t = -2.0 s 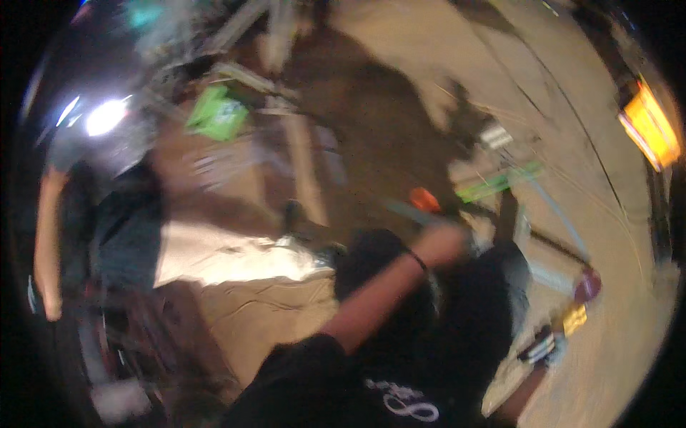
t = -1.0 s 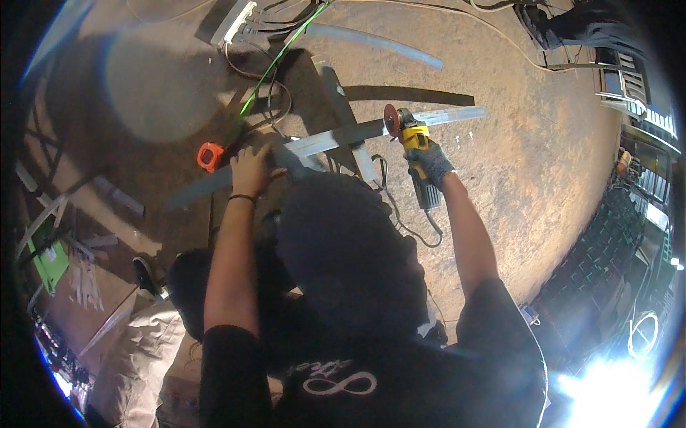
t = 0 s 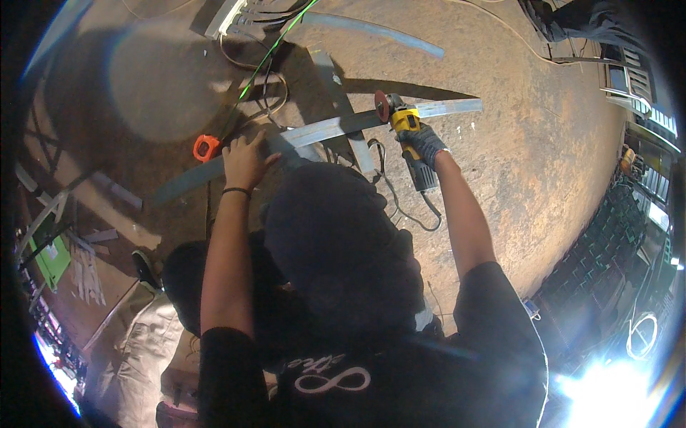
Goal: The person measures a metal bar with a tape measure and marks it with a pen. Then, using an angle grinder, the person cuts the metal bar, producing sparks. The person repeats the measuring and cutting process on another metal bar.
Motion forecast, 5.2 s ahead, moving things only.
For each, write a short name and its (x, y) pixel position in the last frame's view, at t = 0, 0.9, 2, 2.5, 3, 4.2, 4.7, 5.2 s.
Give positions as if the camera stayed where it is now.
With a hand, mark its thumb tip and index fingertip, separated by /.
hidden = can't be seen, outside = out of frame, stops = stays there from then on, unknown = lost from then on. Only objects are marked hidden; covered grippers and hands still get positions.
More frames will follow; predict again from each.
yellow angle grinder: (405, 124) (407, 128) (412, 146) (415, 136) (408, 128) (410, 145) (420, 169) (409, 135)
right hand: (397, 136)/(400, 131) (398, 142)/(400, 134) (404, 160)/(406, 153) (405, 150)/(409, 143) (399, 140)/(402, 135) (401, 159)/(402, 150) (410, 179)/(411, 170) (401, 148)/(404, 142)

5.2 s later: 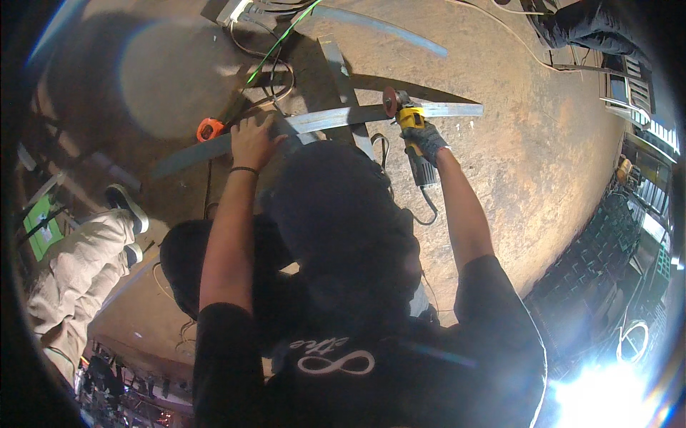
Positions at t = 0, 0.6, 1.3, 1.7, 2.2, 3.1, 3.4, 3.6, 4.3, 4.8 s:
yellow angle grinder: (411, 122) (409, 119) (412, 128) (412, 133) (417, 140) (417, 132) (415, 131) (415, 130) (415, 141) (416, 144)
long gray metal bar: (280, 127) (279, 128) (283, 126) (282, 127) (285, 125) (298, 139) stops
left hand: (284, 137)/(270, 116) (284, 137)/(271, 116) (288, 136)/(274, 114) (287, 137)/(273, 116) (291, 135)/(277, 114) (284, 153)/(271, 143) (283, 152)/(270, 143) (285, 151)/(270, 143) stops
right hand: (402, 133)/(405, 129) (401, 131)/(403, 127) (402, 141)/(405, 135) (404, 147)/(405, 140) (408, 154)/(408, 148) (411, 142)/(413, 140) (410, 141)/(411, 140) (408, 143)/(411, 140) (405, 154)/(409, 146) (408, 159)/(412, 152)

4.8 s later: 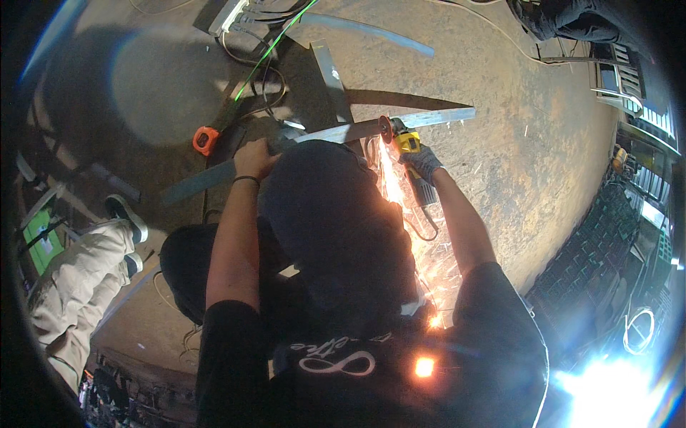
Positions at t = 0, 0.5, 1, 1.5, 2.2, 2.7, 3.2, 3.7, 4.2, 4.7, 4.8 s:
yellow angle grinder: (407, 144) (409, 149) (407, 156) (415, 131) (395, 110) (390, 105) (389, 105) (410, 138) (424, 156) stops
long gray metal bar: (287, 142) (288, 142) (289, 142) (282, 140) (271, 136) (271, 136) (272, 136) (272, 133) (269, 136) stops
left hand: (280, 153)/(264, 149) (282, 152)/(266, 148) (282, 153)/(264, 150) (280, 144)/(256, 142) (272, 142)/(249, 141) (272, 142)/(249, 142) (273, 141)/(248, 140) (271, 142)/(246, 138) (258, 152)/(247, 139) (257, 151)/(252, 140) (258, 146)/(249, 130)
right hand: (400, 160)/(404, 153) (400, 163)/(402, 154) (399, 166)/(402, 159) (405, 137)/(409, 139) (388, 126)/(391, 119) (385, 120)/(388, 114) (384, 121)/(385, 115) (404, 147)/(407, 145) (447, 154)/(411, 148) (421, 180)/(408, 152) (421, 179)/(409, 151)

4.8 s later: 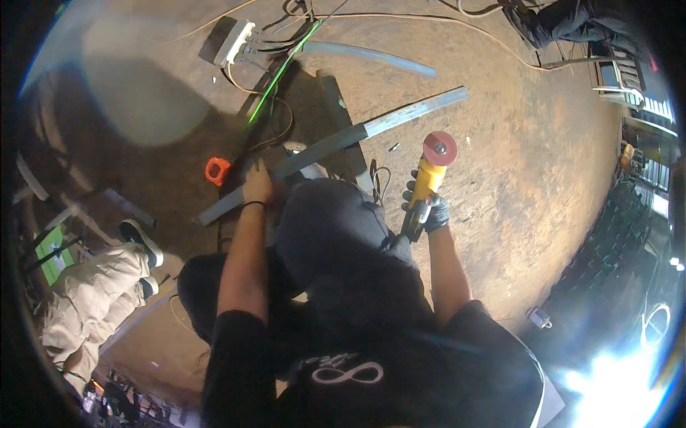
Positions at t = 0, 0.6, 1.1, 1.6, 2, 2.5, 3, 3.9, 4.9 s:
yellow angle grinder: (430, 178) (445, 165) (446, 179) (437, 192) stops
orange tape measure with green blade: (218, 171) (218, 171) (218, 171) (218, 171) (218, 171) (218, 171) (205, 162) (178, 351) (222, 328)
shorter gray metal bar: (418, 108) (418, 108) (418, 108) (418, 112) (421, 109) (451, 93) (476, 112) (152, 77) (207, 118)
left hand: (270, 176)/(260, 160) (151, 234)/(150, 224) (191, 291)/(195, 290) (210, 302)/(215, 302) (200, 288)/(207, 291) (210, 174)/(204, 170) (213, 165)/(199, 144) (190, 344)/(158, 354) (238, 325)/(205, 333)
right hand: (428, 200)/(416, 174) (429, 173)/(422, 171) (425, 185)/(430, 187) (396, 121)/(404, 129) (398, 109)/(401, 115) (455, 85)/(449, 78) (500, 120)/(470, 98) (184, 168)/(166, 174) (244, 118)/(203, 111)

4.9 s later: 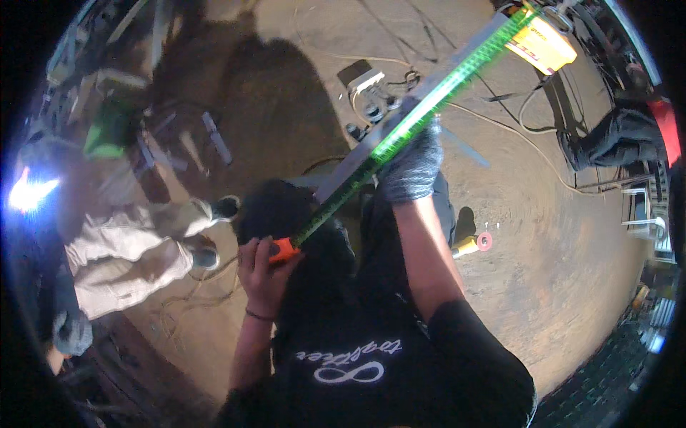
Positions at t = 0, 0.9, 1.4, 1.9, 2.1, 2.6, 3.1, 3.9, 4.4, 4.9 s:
orange tape measure with green blade: (282, 251) (290, 265) (292, 260) (289, 261) (294, 260) (310, 273) (312, 265) (299, 244) (317, 258) (331, 269)
shorter gray metal bar: (413, 105) (414, 129) (408, 128) (373, 144) (372, 135) (417, 120) (407, 114) (400, 103) (402, 124) (407, 124)
left hand: (297, 257)/(272, 242) (298, 266)/(285, 249) (294, 262)/(295, 240) (287, 258)/(284, 241) (295, 258)/(296, 241) (319, 273)/(316, 251) (323, 272)/(315, 248) (313, 248)/(301, 214) (336, 274)/(303, 225) (348, 279)/(326, 242)
right hand: (438, 115)/(413, 101) (413, 109)/(405, 105) (387, 122)/(397, 109) (342, 152)/(348, 138) (345, 150)/(348, 139) (442, 120)/(417, 105) (424, 122)/(390, 110) (388, 124)/(375, 128) (429, 116)/(389, 105) (411, 113)/(396, 112)

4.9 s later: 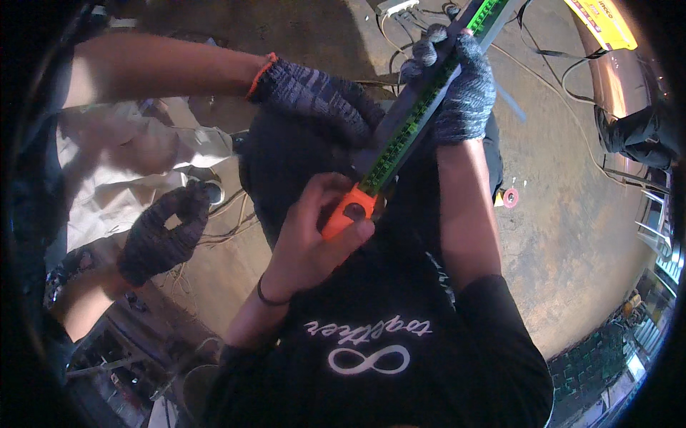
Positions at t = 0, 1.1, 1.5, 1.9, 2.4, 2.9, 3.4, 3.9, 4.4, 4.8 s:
orange tape measure with green blade: (349, 215) (339, 212) (337, 208) (343, 186) (350, 186) (365, 178) (354, 197) (355, 204) (348, 193) (290, 166)
shorter gray metal bar: (456, 48) (420, 87) (411, 90) (409, 85) (411, 90) (432, 93) (423, 83) (440, 47) (476, 42) (536, 143)
left hand: (372, 231)/(346, 179) (328, 191)/(364, 176) (320, 180)/(363, 174) (319, 150)/(371, 161) (331, 148)/(377, 162) (351, 144)/(388, 159) (382, 157)/(386, 155) (377, 170)/(382, 167) (354, 155)/(375, 151) (284, 115)/(299, 108)
right hand: (468, 33)/(449, 29) (472, 23)/(452, 16) (466, 22)/(448, 16) (459, 15)/(442, 10) (453, 16)/(439, 13) (462, 21)/(449, 17) (460, 21)/(450, 19) (461, 14)/(439, 12) (505, 22)/(461, 20) (556, 130)/(540, 117)

